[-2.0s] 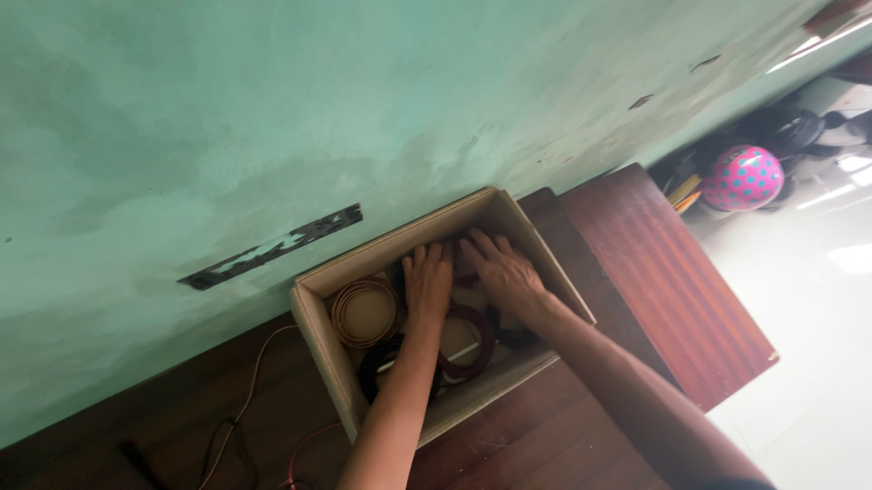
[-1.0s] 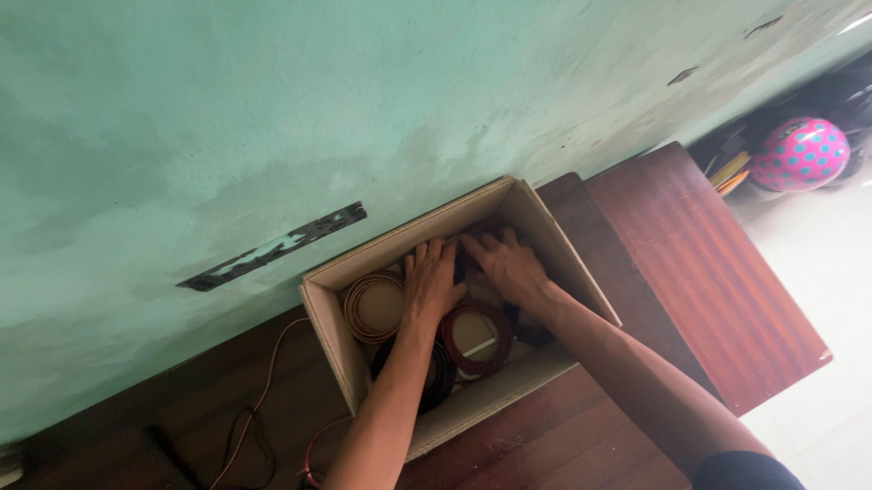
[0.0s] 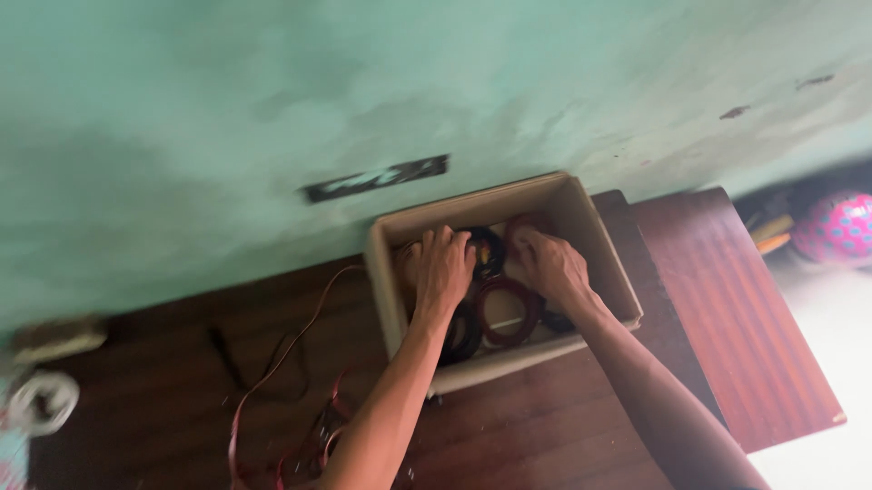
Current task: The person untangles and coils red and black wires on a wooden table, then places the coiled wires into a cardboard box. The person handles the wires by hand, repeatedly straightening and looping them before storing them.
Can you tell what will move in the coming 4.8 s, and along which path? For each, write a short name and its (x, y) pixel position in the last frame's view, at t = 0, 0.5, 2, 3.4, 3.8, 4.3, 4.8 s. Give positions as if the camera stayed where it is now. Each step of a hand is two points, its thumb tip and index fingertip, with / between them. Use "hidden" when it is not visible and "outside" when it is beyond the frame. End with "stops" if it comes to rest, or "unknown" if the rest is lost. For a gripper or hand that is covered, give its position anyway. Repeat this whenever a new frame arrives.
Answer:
long red wire: (289, 408) (289, 408) (251, 465) outside (281, 445) outside (273, 428)
left hand: (473, 248)/(467, 234) (321, 367)/(303, 347) outside outside outside (234, 480)/(261, 435) outside
right hand: (526, 250)/(520, 236) (375, 409)/(379, 362) (483, 361)/(481, 348) outside/(327, 470) (518, 397)/(516, 401) outside/(299, 489) (564, 403)/(565, 409)

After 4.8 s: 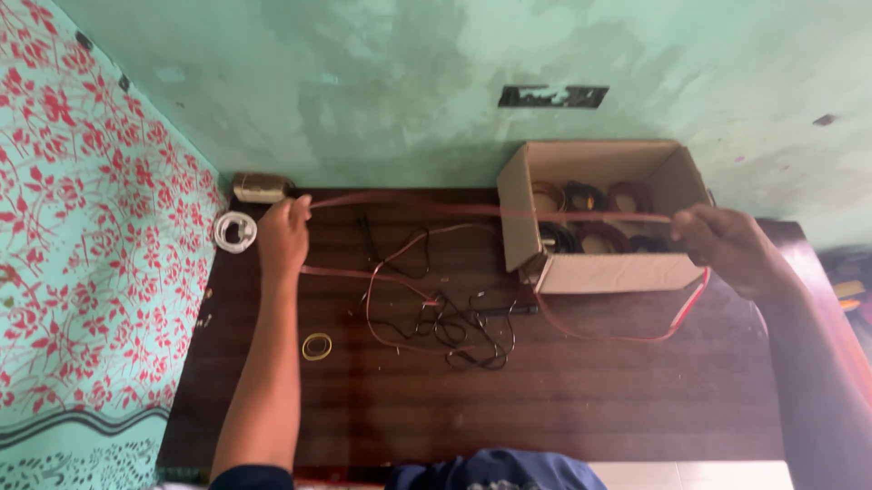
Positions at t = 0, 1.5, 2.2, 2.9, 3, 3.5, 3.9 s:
long red wire: (484, 211) (448, 302) (491, 230) (456, 228) (452, 228) (392, 315) (393, 327)
left hand: (307, 194)/(305, 211) (505, 232)/(504, 237) (445, 210)/(438, 193) (344, 225)/(338, 238) (342, 226)/(336, 240) (528, 242)/(527, 244) (538, 263)/(535, 259)
right hand: (674, 220)/(669, 238) (531, 234)/(526, 237) (587, 238)/(586, 241) (626, 240)/(625, 248) (632, 236)/(629, 241) (550, 246)/(561, 241) (564, 218)/(560, 210)

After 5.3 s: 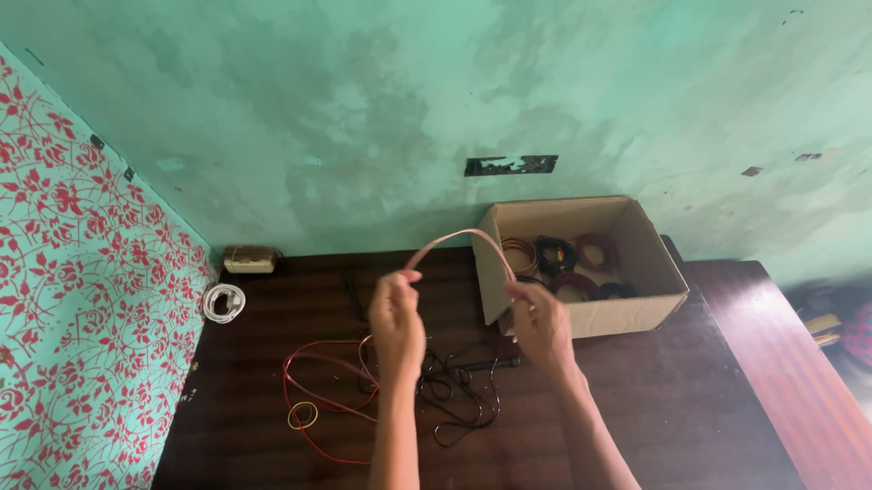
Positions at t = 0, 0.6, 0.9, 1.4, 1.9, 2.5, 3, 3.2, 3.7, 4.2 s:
long red wire: (402, 306) (397, 361) (400, 367) (397, 371) (394, 372) (390, 373) (383, 377) (385, 376) (386, 375) (459, 368)
left hand: (398, 275)/(418, 278) (487, 319)/(489, 312) (482, 322)/(470, 311) (471, 286)/(479, 294) (485, 298)/(483, 301) (472, 296)/(466, 303) (467, 292)/(465, 299) (474, 297)/(469, 299) (456, 280)/(470, 287) (458, 287)/(456, 262)
right hand: (519, 296)/(508, 282) (504, 293)/(483, 295) (528, 283)/(514, 294) (505, 298)/(499, 320) (499, 306)/(495, 329) (488, 303)/(480, 328) (489, 303)/(484, 327) (486, 297)/(482, 321) (498, 288)/(493, 313) (555, 250)/(548, 267)

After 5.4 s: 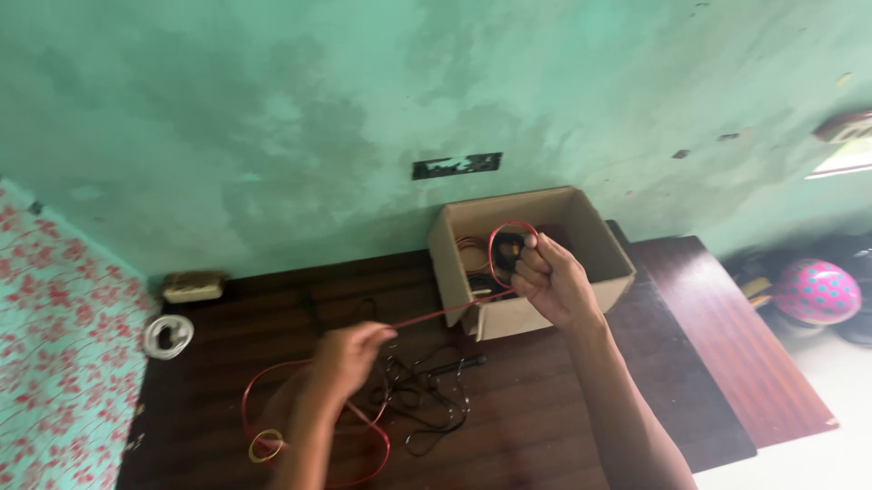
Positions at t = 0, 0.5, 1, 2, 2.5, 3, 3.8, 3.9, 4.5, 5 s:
long red wire: (443, 313) (461, 283) (458, 306) (449, 272) (461, 293) (438, 302) (389, 363) (391, 366) (425, 345) (456, 315)
left hand: (388, 330)/(391, 327) (344, 254)/(349, 258) (374, 292)/(372, 286) (357, 254)/(357, 266) (454, 305)/(453, 299) (457, 335)/(452, 325) (362, 342)/(359, 330) (361, 345)/(359, 337) (409, 321)/(413, 313) (438, 278)/(442, 284)
right hand: (544, 234)/(535, 246) (586, 247)/(570, 258) (593, 229)/(576, 244) (529, 268)/(519, 283) (488, 272)/(474, 277) (472, 266)/(462, 276) (420, 323)/(422, 345) (416, 331)/(419, 356) (442, 307)/(444, 333) (476, 278)/(468, 304)

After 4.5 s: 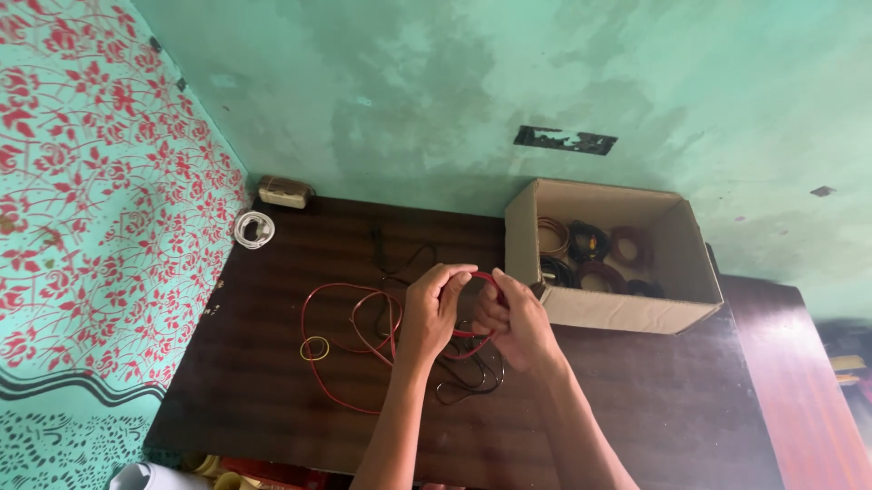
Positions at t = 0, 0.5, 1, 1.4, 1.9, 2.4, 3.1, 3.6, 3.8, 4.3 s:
long red wire: (474, 302) (512, 283) (516, 280) (574, 251) (603, 261) (574, 258) (521, 266) (537, 254) (536, 254) (513, 265)
left hand: (466, 274)/(472, 267) (506, 242)/(506, 250) (507, 230)/(505, 246) (475, 302)/(478, 303) (428, 194)/(425, 197) (431, 173)/(425, 184) (517, 298)/(519, 289) (499, 310)/(499, 304) (494, 312)/(493, 307) (505, 250)/(515, 235)
right hand: (500, 272)/(495, 296) (543, 254)/(526, 277) (546, 248)/(540, 277) (633, 214)/(627, 236) (650, 240)/(637, 265) (602, 249)/(588, 274) (552, 247)/(537, 254) (580, 244)/(566, 252) (581, 243)/(569, 252) (546, 253)/(546, 287)

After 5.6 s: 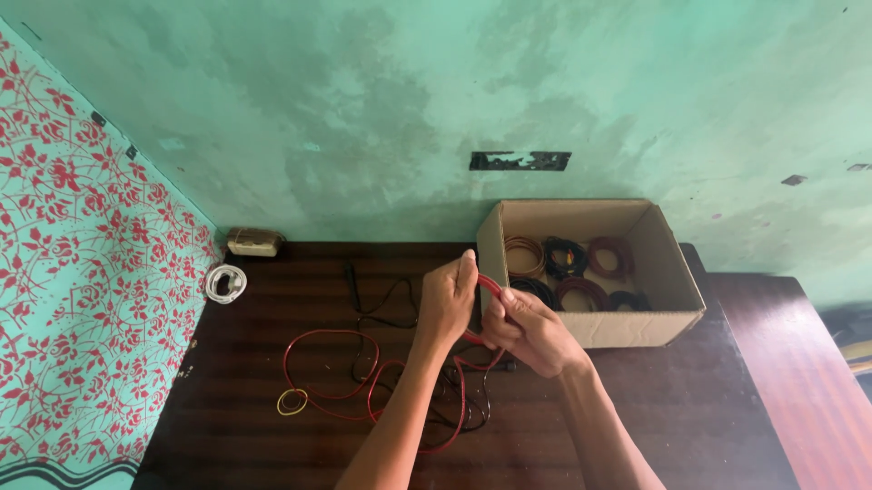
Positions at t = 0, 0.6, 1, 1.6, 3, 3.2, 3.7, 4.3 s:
long red wire: (484, 302) (502, 271) (596, 282) (615, 298) (509, 286) (508, 285) (490, 313) (488, 326)
left hand: (471, 249)/(463, 282) (490, 309)/(504, 305) (383, 292)/(396, 286) (415, 261)/(405, 263) (505, 317)/(508, 302) (506, 324)/(507, 310) (482, 309)/(463, 269) (480, 295)/(490, 288)
right hand: (506, 285)/(501, 313) (545, 250)/(538, 269) (654, 256)/(646, 277) (674, 278)/(666, 310) (529, 265)/(508, 266) (534, 261)/(518, 266) (529, 285)/(530, 308) (502, 311)/(498, 318)

